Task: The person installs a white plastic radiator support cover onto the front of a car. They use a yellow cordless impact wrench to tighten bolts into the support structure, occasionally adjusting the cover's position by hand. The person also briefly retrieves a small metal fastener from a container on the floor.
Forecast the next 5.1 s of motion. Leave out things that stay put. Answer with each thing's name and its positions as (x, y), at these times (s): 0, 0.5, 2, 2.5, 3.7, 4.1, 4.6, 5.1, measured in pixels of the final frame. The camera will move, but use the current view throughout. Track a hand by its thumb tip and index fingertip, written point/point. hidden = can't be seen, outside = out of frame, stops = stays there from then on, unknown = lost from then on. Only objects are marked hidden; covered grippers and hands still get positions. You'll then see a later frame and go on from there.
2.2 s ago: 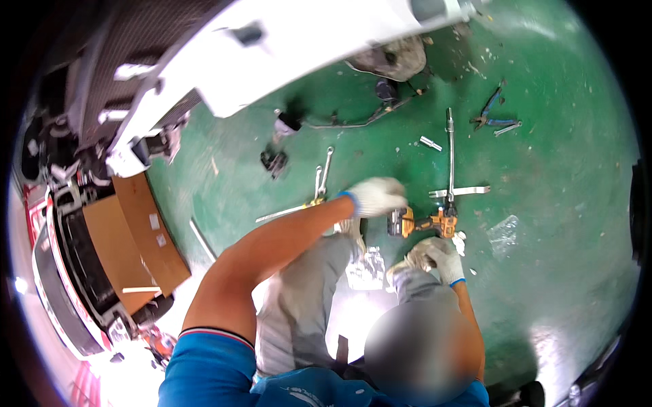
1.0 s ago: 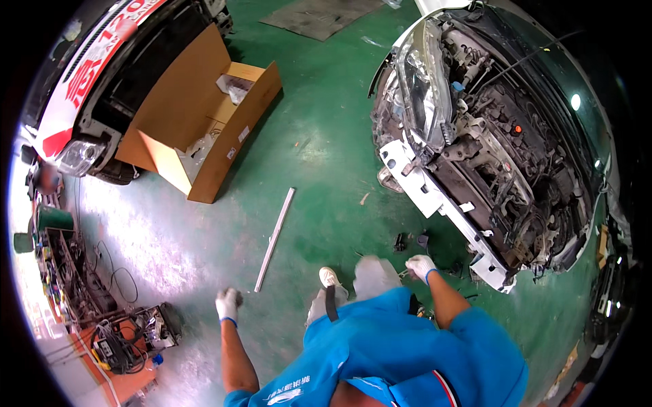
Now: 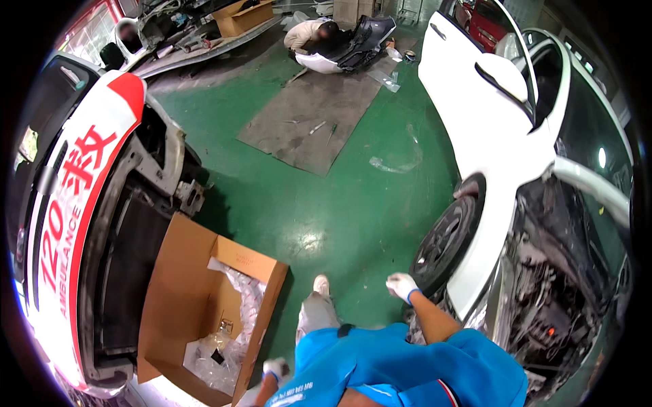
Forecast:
left hand: (279, 358)/(280, 359) (281, 161)/(280, 164) (356, 71)/(355, 74) (371, 39)/(369, 41) (399, 60)/(398, 61) (402, 66)/(401, 67) (414, 63)/(413, 65) (413, 65)/(413, 67)
right hand: (388, 287)/(390, 292) (412, 238)/(417, 241) (407, 59)/(408, 63) (429, 57)/(431, 61) (405, 66)/(405, 67) (405, 62)/(405, 64) (414, 63)/(414, 64) (415, 64)/(414, 66)

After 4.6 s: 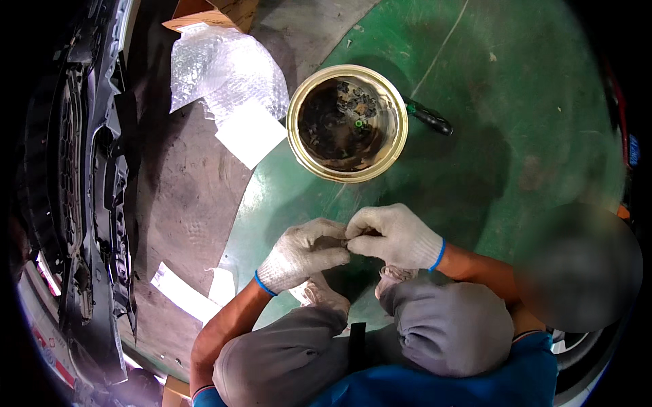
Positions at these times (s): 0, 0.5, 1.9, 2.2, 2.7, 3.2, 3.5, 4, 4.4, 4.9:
round gold tin of fasteners: (347, 123) (347, 123) (347, 123) (347, 123) (347, 123) (343, 149) (337, 155) stops
small silver bolt: (343, 242) (330, 242) (311, 238) (313, 239) hidden hidden hidden hidden hidden (310, 245)
left hand: (344, 259)/(347, 236) (339, 252)/(340, 238) (309, 226)/(313, 218) (313, 227)/(316, 220) (318, 230)/(319, 223) (314, 228)/(315, 222) (313, 235)/(314, 227) (315, 239)/(314, 231) (312, 238)/(312, 231) (311, 232)/(315, 225)
right hand: (354, 245)/(354, 235) (361, 245)/(355, 236) (374, 130)/(363, 123) (345, 138)/(348, 139) (462, 106)/(437, 79) (393, 217)/(368, 185) (410, 207)/(392, 189) (355, 168)/(361, 167) (406, 145)/(386, 135) (430, 150)/(416, 136)

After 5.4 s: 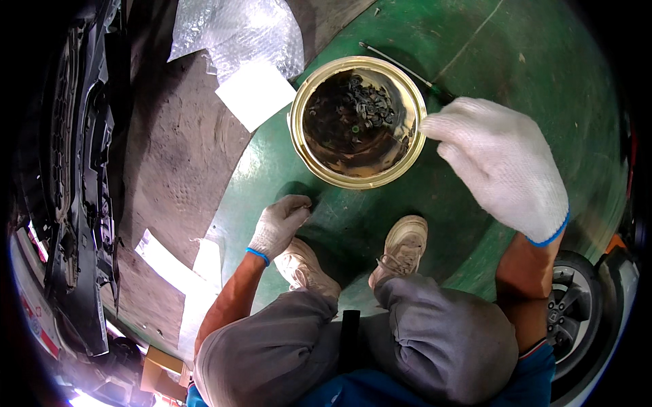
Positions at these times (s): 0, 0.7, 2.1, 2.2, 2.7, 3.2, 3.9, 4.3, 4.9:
small silver bolt with washer: hidden hidden hidden hidden (339, 204) (339, 193) (321, 216) (314, 225) hidden
left hand: (305, 211)/(307, 202) (306, 208)/(306, 200) (303, 208)/(306, 200) (297, 209)/(301, 201) (319, 209)/(331, 181) (243, 199)/(322, 176) (304, 223)/(321, 204) (299, 219)/(309, 205) (308, 221)/(313, 211)
right hand: (456, 146)/(440, 126) (365, 129)/(367, 127) (364, 118)/(366, 117) (364, 123)/(365, 121) (353, 215)/(338, 197) (348, 202)/(334, 178) (325, 237)/(322, 230) (337, 249)/(332, 242) (384, 140)/(383, 132)

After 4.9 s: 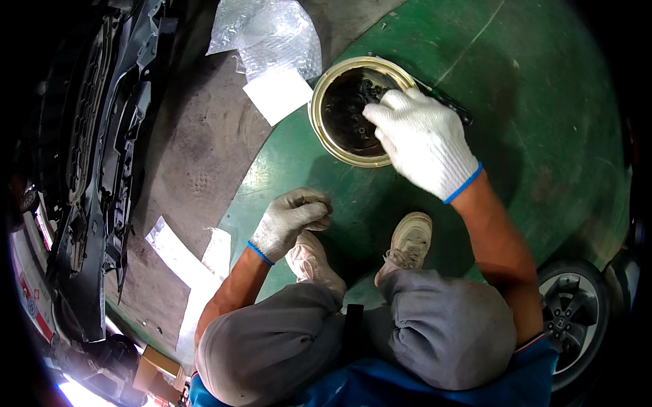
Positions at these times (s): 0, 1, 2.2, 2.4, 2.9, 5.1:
left hand: (319, 205)/(325, 199) (246, 178)/(259, 172) unknown
right hand: (386, 128)/(385, 122) (472, 141)/(452, 105) unknown

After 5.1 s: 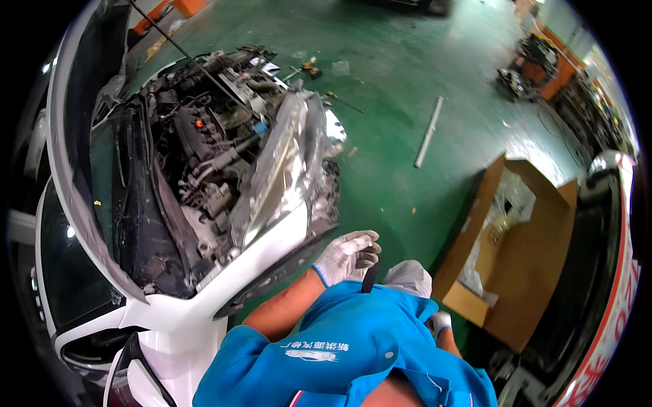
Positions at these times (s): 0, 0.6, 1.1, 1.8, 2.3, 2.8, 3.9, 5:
yellow cordless impact wrench with extension bar: (310, 69) (310, 69) (310, 69) (310, 69) (310, 69) (310, 69) (275, 51) (276, 52)
left hand: (366, 240)/(374, 238) (375, 100)/(377, 98) (356, 40)/(358, 40) (314, 15)/(315, 17) (282, 23)/(285, 25) (279, 56)/(282, 58) (253, 57)/(252, 59) (244, 55)/(243, 58)
right hand: (427, 321)/(428, 322) (461, 141)/(461, 142) (439, 81)/(438, 83) (352, 22)/(353, 25) (318, 39)/(318, 42) (317, 72)/(319, 72) (281, 53)/(275, 57) (284, 54)/(279, 57)

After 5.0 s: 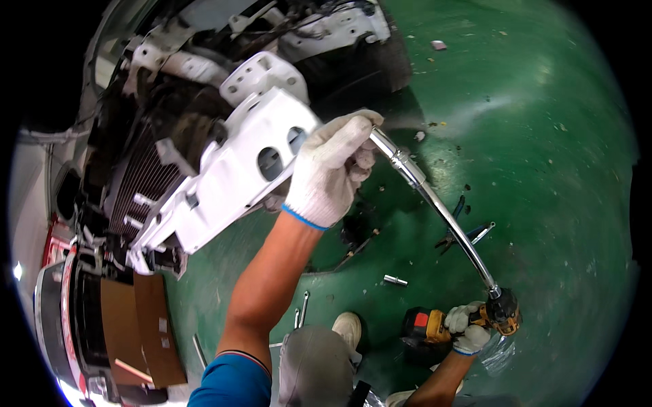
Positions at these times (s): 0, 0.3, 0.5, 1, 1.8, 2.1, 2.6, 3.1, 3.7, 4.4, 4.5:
yellow cordless impact wrench with extension bar: (489, 310) (499, 337) (492, 357) (374, 320) (244, 292) (237, 291) (214, 286) (205, 284) (207, 280) (228, 279) (218, 275)
left hand: (362, 119)/(374, 121) (256, 108)/(276, 104) (223, 118)/(240, 115) (270, 112)/(302, 114) (270, 113)/(306, 121) (267, 117)/(303, 125) (265, 120)/(297, 129) (266, 116)/(293, 127) (266, 115)/(304, 124) (261, 117)/(302, 127) (255, 122)/(296, 128)
right hand: (471, 332)/(471, 307) (478, 334)/(479, 300) (465, 343)/(471, 304) (385, 322)/(388, 297) (327, 310)/(338, 291) (314, 304)/(322, 285) (300, 313)/(304, 304) (296, 316)/(319, 288) (296, 312)/(309, 298) (325, 306)/(330, 300) (315, 310)/(324, 298)

